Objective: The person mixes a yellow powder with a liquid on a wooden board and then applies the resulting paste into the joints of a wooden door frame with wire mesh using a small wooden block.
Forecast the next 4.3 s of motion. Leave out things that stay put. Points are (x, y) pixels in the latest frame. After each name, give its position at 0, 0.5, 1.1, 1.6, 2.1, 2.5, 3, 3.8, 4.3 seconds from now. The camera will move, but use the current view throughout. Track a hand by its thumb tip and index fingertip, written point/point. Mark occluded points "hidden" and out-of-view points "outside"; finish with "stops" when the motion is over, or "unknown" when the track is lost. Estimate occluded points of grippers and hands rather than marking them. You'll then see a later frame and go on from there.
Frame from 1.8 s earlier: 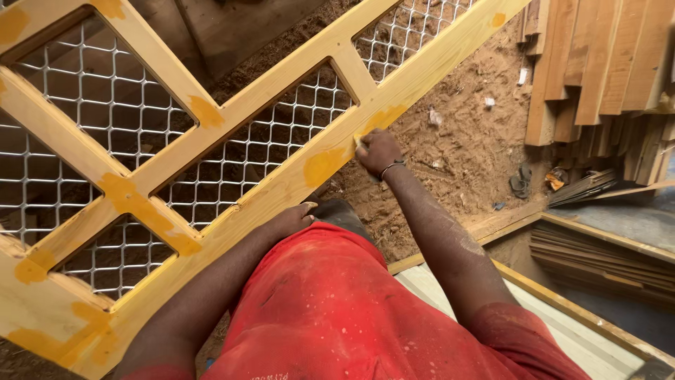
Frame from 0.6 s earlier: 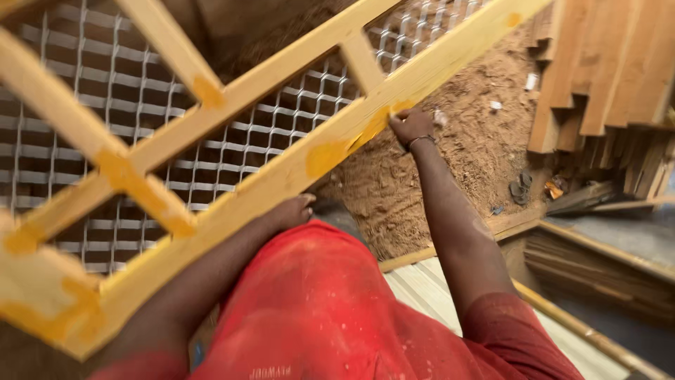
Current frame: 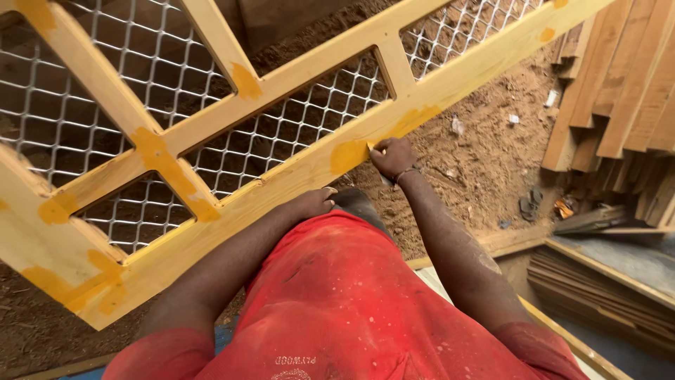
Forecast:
small wooden block: (377, 156) (395, 179) (448, 129) (443, 125) (463, 110) (461, 97) (425, 118) (452, 127) (433, 106)
left hand: (333, 203)/(336, 191) (338, 200)/(340, 185) (399, 163)/(394, 152) (400, 156)/(397, 148) (394, 147)/(394, 141) (503, 151)/(537, 131) (627, 265)/(661, 263) (419, 129)/(420, 120) (403, 101)/(406, 92)
right hand: (373, 151)/(376, 150) (392, 168)/(381, 163) (447, 135)/(449, 117) (444, 132)/(443, 120) (465, 120)/(462, 104) (457, 93)/(457, 99) (423, 117)/(427, 123) (455, 126)/(444, 123) (431, 113)/(431, 94)

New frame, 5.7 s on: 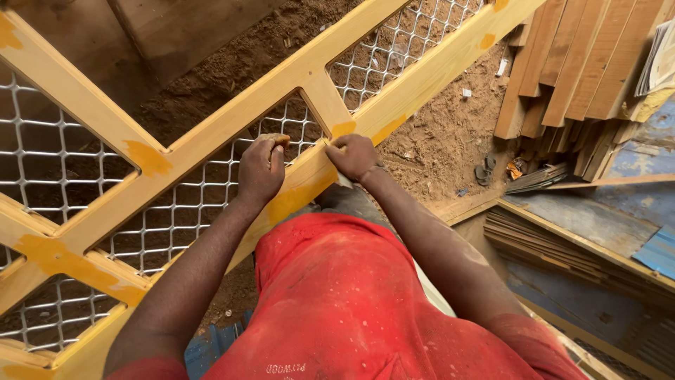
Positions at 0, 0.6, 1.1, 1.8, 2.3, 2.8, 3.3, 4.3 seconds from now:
small wooden block: (337, 167) (349, 142) (342, 151) (334, 158) (383, 157) (343, 90) (324, 95) (326, 106)
left hand: (278, 149)/(284, 141) (270, 152)/(275, 145) (276, 151)/(278, 135) (276, 149)/(278, 138) (276, 165)/(276, 155) (294, 176)/(289, 163) (294, 170)/(293, 160) (258, 172)/(256, 162)
right hand: (329, 149)/(335, 146) (345, 149)/(351, 128) (333, 143)/(347, 126) (328, 142)/(333, 157) (390, 138)/(371, 135) (347, 69)/(328, 71) (321, 101)/(318, 79) (321, 111)/(323, 96)

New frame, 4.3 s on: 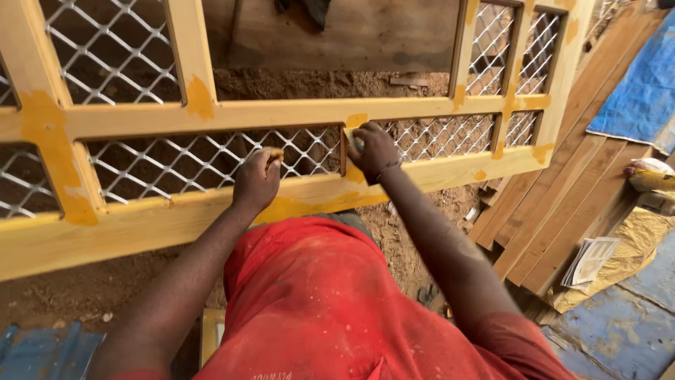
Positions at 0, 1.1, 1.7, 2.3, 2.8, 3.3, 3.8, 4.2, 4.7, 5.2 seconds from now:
small wooden block: (353, 142) (372, 123) (402, 109) (365, 131) (346, 125) (336, 130) (347, 114) (301, 121) (358, 185) (391, 245)
left hand: (276, 159)/(278, 151) (289, 165)/(291, 158) (287, 160)/(288, 153) (267, 152)/(268, 144) (264, 155)/(266, 147) (237, 155)/(239, 147) (231, 149)/(234, 140) (226, 147)/(231, 137) (258, 145)/(255, 125) (363, 135)/(369, 102)
right hand: (348, 144)/(354, 135) (373, 124)/(378, 116) (398, 102)/(401, 110) (366, 116)/(361, 110) (342, 125)/(346, 119) (329, 124)/(338, 124) (341, 94)/(346, 102) (291, 101)/(294, 113) (360, 167)/(346, 171) (400, 230)/(386, 228)

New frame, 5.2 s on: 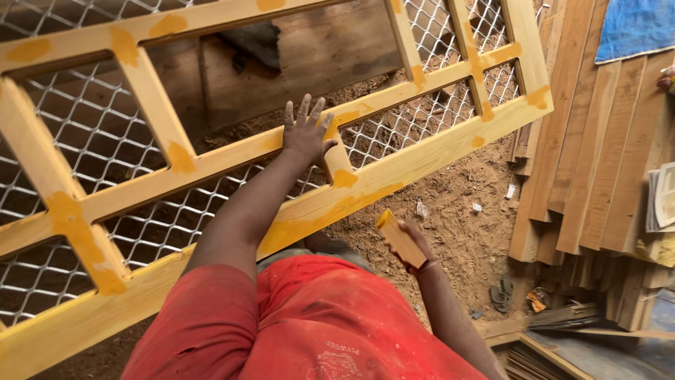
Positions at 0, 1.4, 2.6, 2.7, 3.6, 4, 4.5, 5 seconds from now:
small wooden block: (402, 240) (355, 143) (333, 145) (333, 149) (262, 177) (255, 182) (271, 163) (265, 156)
left hand: (335, 144)/(330, 113) (300, 179)/(299, 164) (244, 161)/(243, 150) (249, 158)/(241, 153) (214, 194)/(213, 209) (203, 207)/(202, 223) (206, 246)/(208, 249) (134, 242)/(133, 242)
right hand: (403, 221)/(393, 225) (359, 126)/(348, 119) (317, 129)/(322, 139) (321, 132)/(319, 143) (251, 173)/(251, 152) (243, 178)/(254, 171) (265, 163)/(263, 154) (254, 160)/(265, 154)

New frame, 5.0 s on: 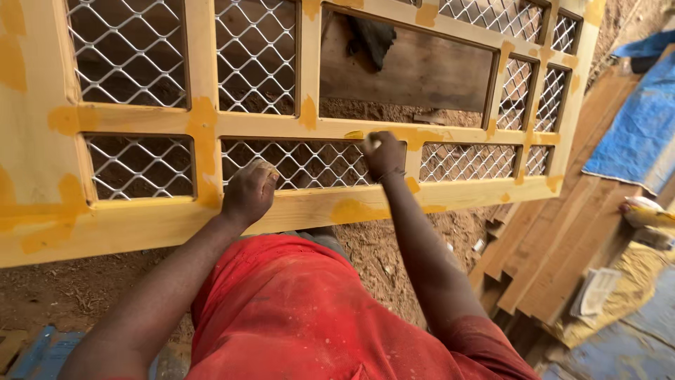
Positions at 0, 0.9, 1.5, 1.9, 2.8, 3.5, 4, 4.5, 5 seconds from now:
small wooden block: (371, 145) (333, 147) (336, 132) (313, 160) (281, 144) (242, 170) (274, 143) (318, 215) (315, 341)
left hand: (275, 174)/(272, 173) (235, 154)/(232, 155) (236, 158)/(235, 160) (221, 153)/(221, 156) (184, 154)/(184, 155) (146, 148)/(149, 152) (152, 164)/(158, 167) (211, 199)/(216, 196) (336, 305)/(338, 301)
right hand: (362, 144)/(370, 142) (327, 149)/(336, 133) (332, 125)/(335, 135) (317, 146)/(313, 135) (273, 129)/(284, 141) (227, 165)/(237, 154) (271, 146)/(273, 148) (314, 219)/(309, 210) (328, 330)/(316, 323)

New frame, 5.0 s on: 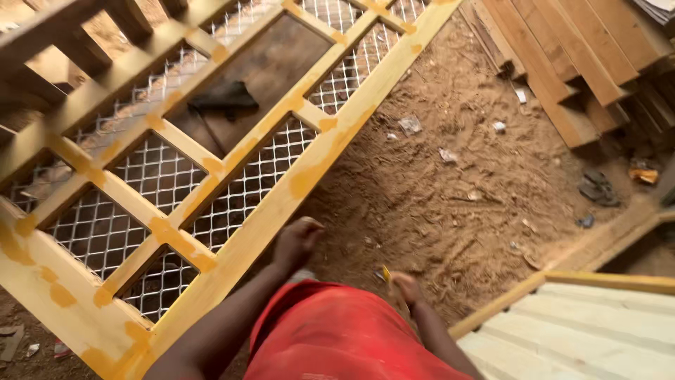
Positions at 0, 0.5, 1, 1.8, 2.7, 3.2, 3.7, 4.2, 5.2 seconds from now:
small wooden block: (392, 285) (406, 249) (445, 195) (464, 95) (464, 12) outside outside outside (444, 8)
left hand: (320, 232)/(319, 228) (376, 195)/(369, 199) (387, 130)/(378, 135) (403, 61)/(404, 66) outside outside outside outside outside
right hand: (389, 268)/(381, 274) (404, 244)/(400, 241) (441, 191)/(438, 191) (461, 85)/(457, 91) outside/(454, 8) outside (451, 1)/outside outside (439, 5)/(443, 10)

